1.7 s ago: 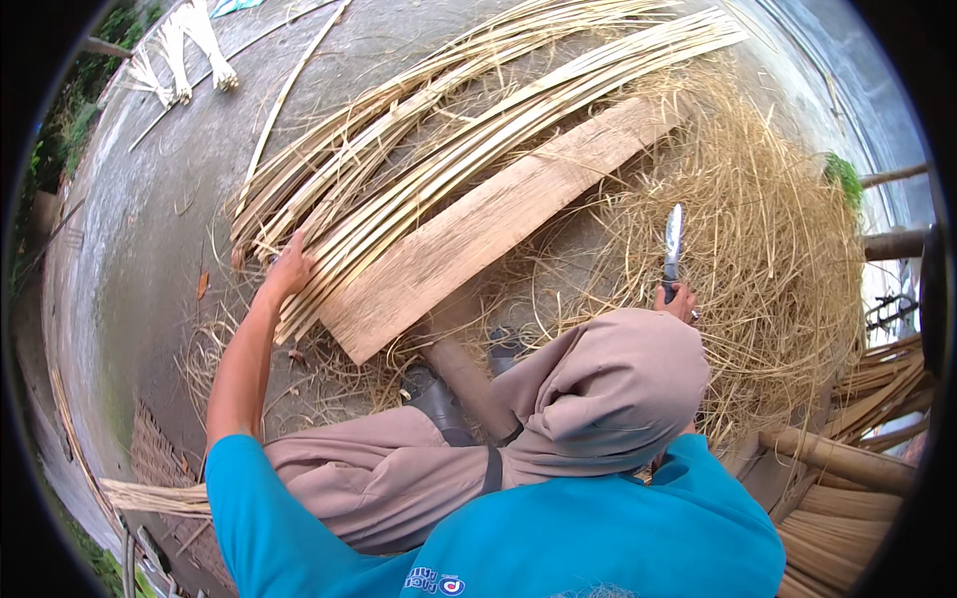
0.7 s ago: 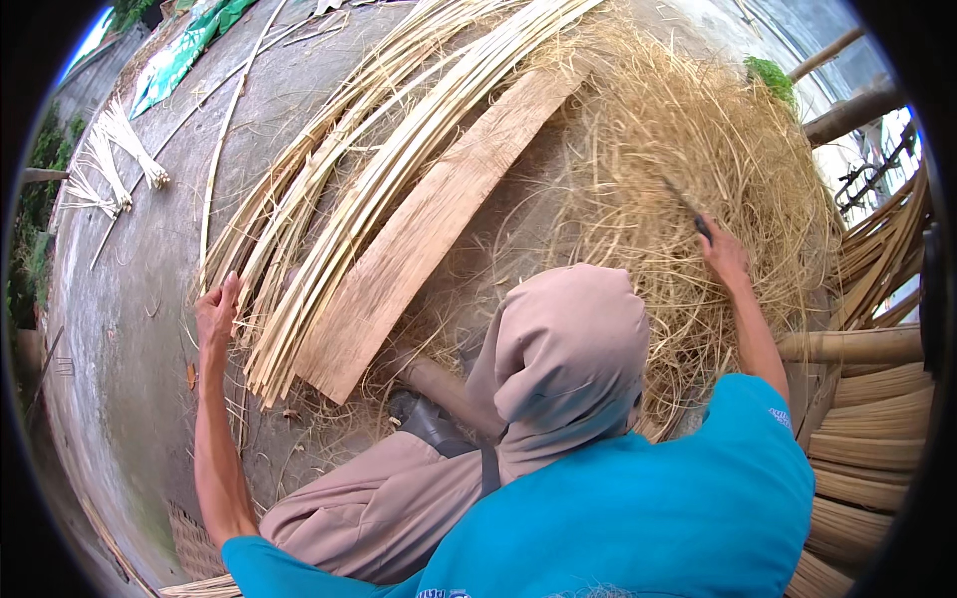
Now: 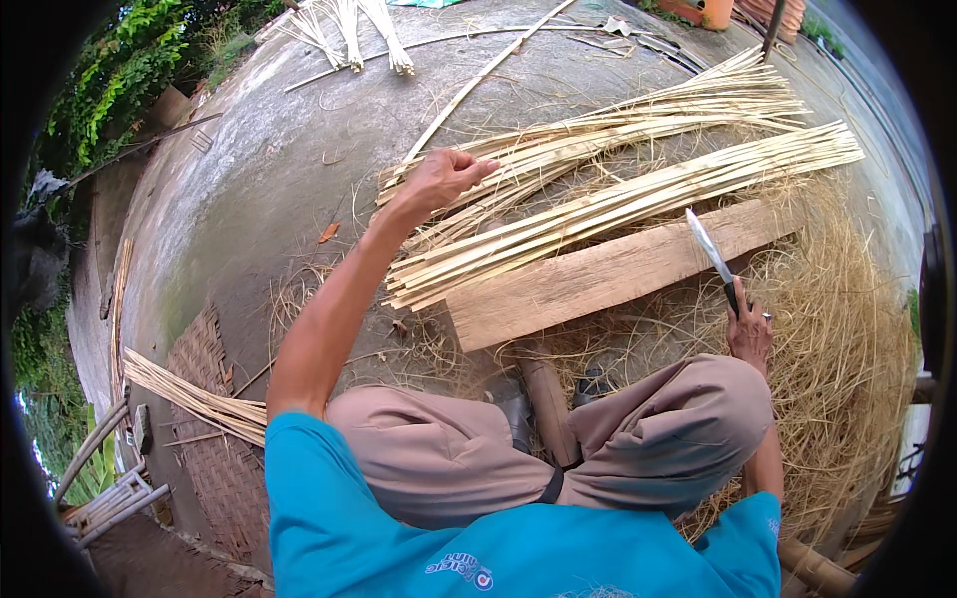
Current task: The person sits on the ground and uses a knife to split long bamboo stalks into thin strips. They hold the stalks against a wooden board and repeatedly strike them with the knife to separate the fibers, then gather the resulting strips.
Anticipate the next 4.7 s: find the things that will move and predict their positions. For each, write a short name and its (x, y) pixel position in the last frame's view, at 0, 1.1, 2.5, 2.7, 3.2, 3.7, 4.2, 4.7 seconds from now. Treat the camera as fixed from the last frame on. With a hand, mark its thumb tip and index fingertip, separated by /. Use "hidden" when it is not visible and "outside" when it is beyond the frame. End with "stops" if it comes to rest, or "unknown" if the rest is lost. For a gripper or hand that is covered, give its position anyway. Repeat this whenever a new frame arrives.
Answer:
knife with black handle: (716, 262) (673, 277) (632, 298) (583, 341) (675, 255) (696, 255) (623, 287) (730, 278)
long bamboo strip with one dark side: (598, 121) (659, 260) (641, 267) (638, 262) (621, 275) (608, 282) (628, 269) (653, 261)
left hand: (499, 171)/(472, 196) (505, 357)/(489, 377) (473, 370)/(461, 381) (465, 377)/(451, 389) (416, 394)/(404, 405) (439, 388)/(429, 398) (494, 360)/(482, 385) (515, 355)/(500, 383)
right hand: (739, 314)/(748, 285) (666, 312)/(679, 326) (640, 331)/(660, 335) (629, 345)/(650, 347) (668, 299)/(685, 313) (695, 273)/(700, 297) (630, 323)/(644, 337) (710, 289)/(714, 311)

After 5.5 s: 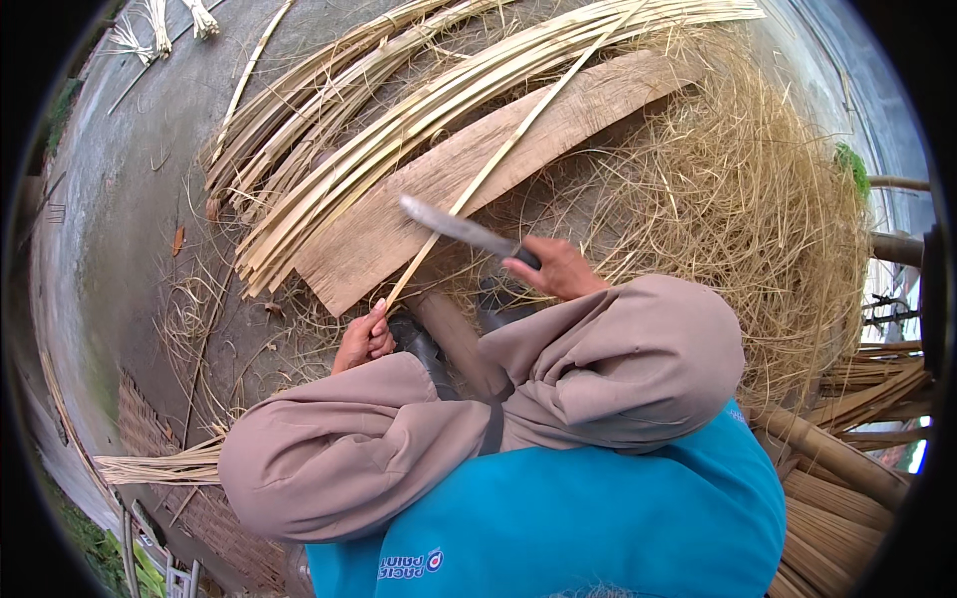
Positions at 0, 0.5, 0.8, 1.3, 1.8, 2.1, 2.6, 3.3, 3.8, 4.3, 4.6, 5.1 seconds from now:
knife with black handle: (473, 235) (494, 185) (589, 124) (635, 113) (444, 290) (454, 267) (470, 232) (438, 281) (460, 264) (435, 235) (446, 237) (449, 244)
long bamboo strip with one dark side: (508, 145) (509, 146) (516, 144) (520, 138) (511, 140) (511, 140) (516, 134) (505, 149) (510, 153) (414, 254) (459, 198) (493, 154)
left hand: (379, 301)/(373, 332) (388, 310)/(377, 332) (389, 310)/(376, 329) (389, 303)/(380, 325) (322, 238)/(304, 252) (524, 169)/(481, 135) (591, 161)/(542, 94) (578, 162)/(544, 100) (584, 148)/(558, 108) (533, 115)/(530, 111) (523, 139)/(518, 137) (515, 143)/(505, 121)
right hand: (517, 246)/(539, 245) (526, 216)/(551, 222) (577, 155)/(596, 179) (618, 125)/(625, 154) (491, 305)/(509, 285) (465, 307)/(469, 289) (502, 263)/(505, 281) (486, 300)/(486, 289) (485, 298)/(482, 280) (474, 264)/(487, 274) (473, 266)/(484, 275) (479, 281)/(479, 284)

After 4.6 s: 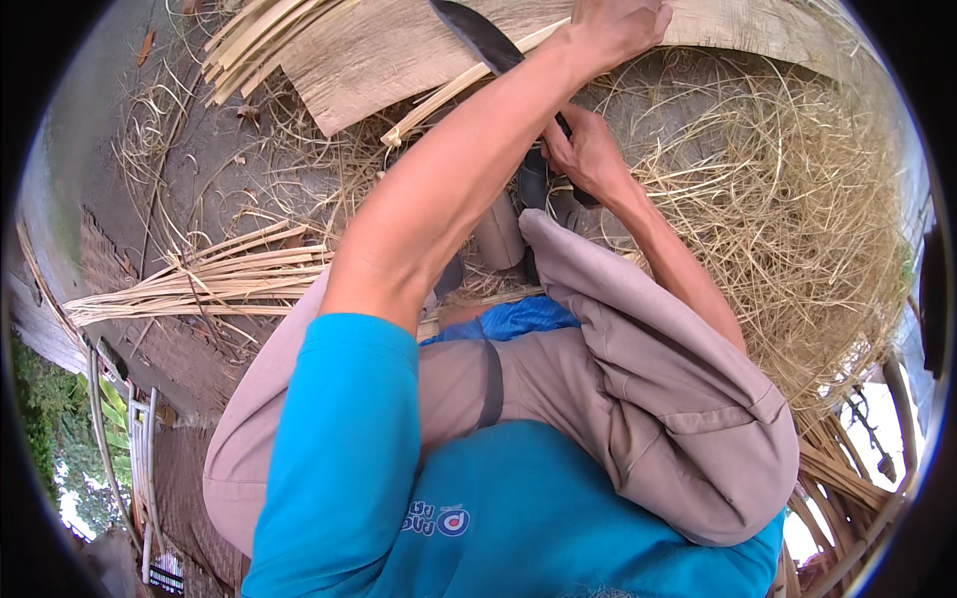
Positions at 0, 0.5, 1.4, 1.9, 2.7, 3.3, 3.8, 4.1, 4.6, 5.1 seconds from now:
knife with black handle: (508, 64) (513, 75) (432, 145) (516, 53) (457, 110) (572, 32) (487, 88) (498, 79) (546, 2) (493, 58)
long bamboo strip with one dark side: (561, 27) outside outside outside outside outside outside outside outside outside
left hand: (664, 3)/outside outside outside outside outside outside outside outside outside outside
right hand: (534, 113)/(540, 126) (540, 137)/(534, 138) (498, 144)/(498, 129) (552, 127)/(552, 153) (512, 175)/(509, 175) (547, 107)/(551, 95) (504, 145)/(509, 123) (510, 140)/(510, 125) (547, 85)/(540, 102) (510, 143)/(507, 139)

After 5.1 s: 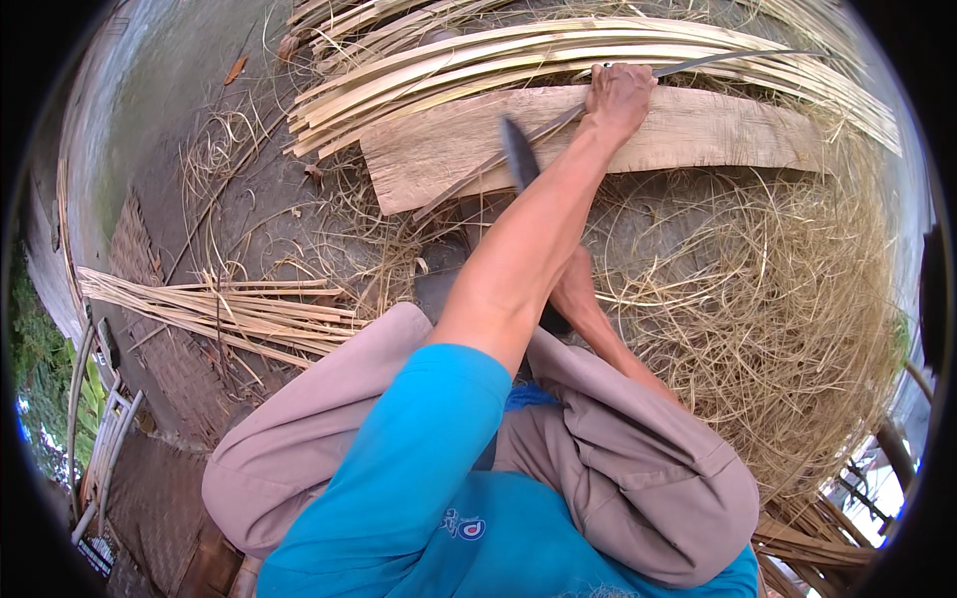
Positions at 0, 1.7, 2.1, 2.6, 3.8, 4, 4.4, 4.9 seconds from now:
knife with black handle: (526, 173) (632, 236) (615, 244) hidden (751, 224) (824, 361) (759, 565) (739, 572)
long bamboo strip with one dark side: (603, 97) (627, 111) (627, 111) (627, 111) (627, 111) (647, 104) (633, 88) (648, 82)
left hand: (650, 79)/(639, 95) (506, 271)/(487, 193) (463, 242)/(461, 225) (185, 339)/(187, 336) (351, 229)/(386, 192) (455, 214)/(457, 190) (481, 195)/(480, 155) (506, 170)/(506, 140)
right hand: (531, 250)/(529, 247) (632, 315)/(646, 302) (654, 341)/(669, 327) (743, 365)/(752, 354) (726, 278)/(746, 270) (740, 417)/(745, 384) (675, 567)/(728, 524) (658, 549)/(675, 549)

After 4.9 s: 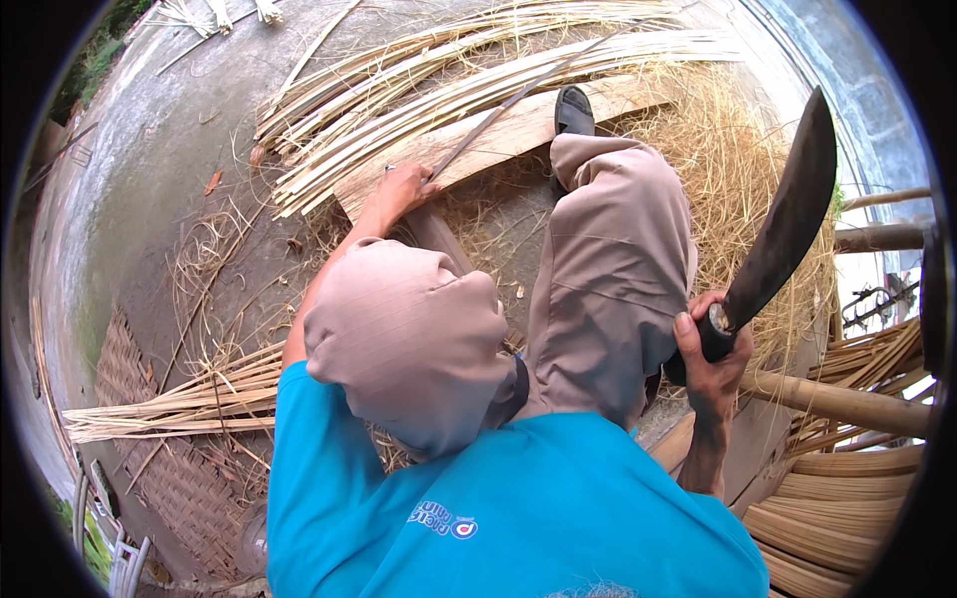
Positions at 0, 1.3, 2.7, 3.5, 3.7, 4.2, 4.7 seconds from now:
knife with black handle: (760, 269) (860, 250) (535, 154) (453, 232) (535, 139) (492, 160) (485, 176)
long bamboo strip with one dark side: (505, 106) (487, 113) (495, 136) (480, 145) (481, 149) (474, 146) (481, 142)
left hand: (435, 194)/(429, 177) (419, 186)/(423, 178) (406, 239)/(401, 262) (355, 288)/(347, 307) (340, 313)/(332, 332) (350, 277)/(345, 302) (368, 257)/(363, 270)
right hand: (681, 317)/(696, 309) (809, 259)/(809, 248) (530, 171)/(548, 184) (480, 236)/(505, 233) (535, 152)/(551, 175) (503, 173)/(523, 197) (516, 183)/(535, 199)

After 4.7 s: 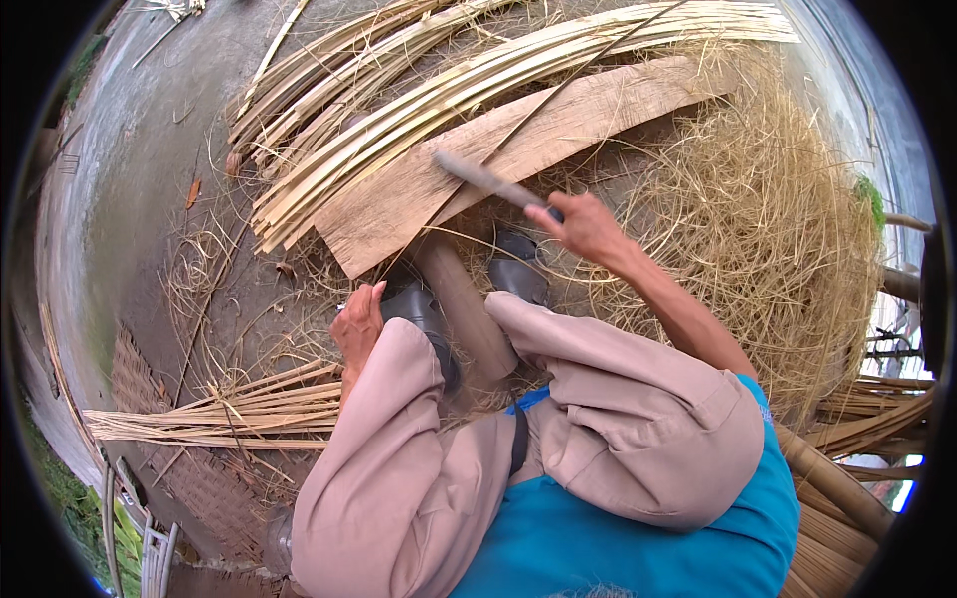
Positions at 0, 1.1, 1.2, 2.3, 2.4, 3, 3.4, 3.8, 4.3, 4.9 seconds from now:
knife with black handle: (502, 188) (548, 148) (493, 186) (522, 162) (450, 256) (537, 148) (658, 113) (487, 207) (672, 126) (544, 149)
long bamboo strip with one dark side: (498, 148) (510, 155) (498, 164) (460, 196) (456, 194) (462, 185) (448, 213) (462, 203) stops
left hand: (364, 294)/(360, 304) (369, 305)/(357, 334) (362, 316)/(352, 344) (368, 298)/(365, 317) (373, 286)/(368, 301) (387, 278)/(382, 290) (328, 348)/(330, 341) (395, 281)/(395, 274) (339, 341)/(342, 332) (387, 301)/(385, 311)
right hand: (541, 202)/(563, 218) (556, 175)/(573, 199) (528, 199)/(553, 215) (537, 188)/(554, 213) (475, 274)/(502, 270) (558, 179)/(577, 203) (651, 108)/(652, 143) (518, 237)/(539, 238) (669, 125)/(671, 155) (550, 189)/(570, 213)

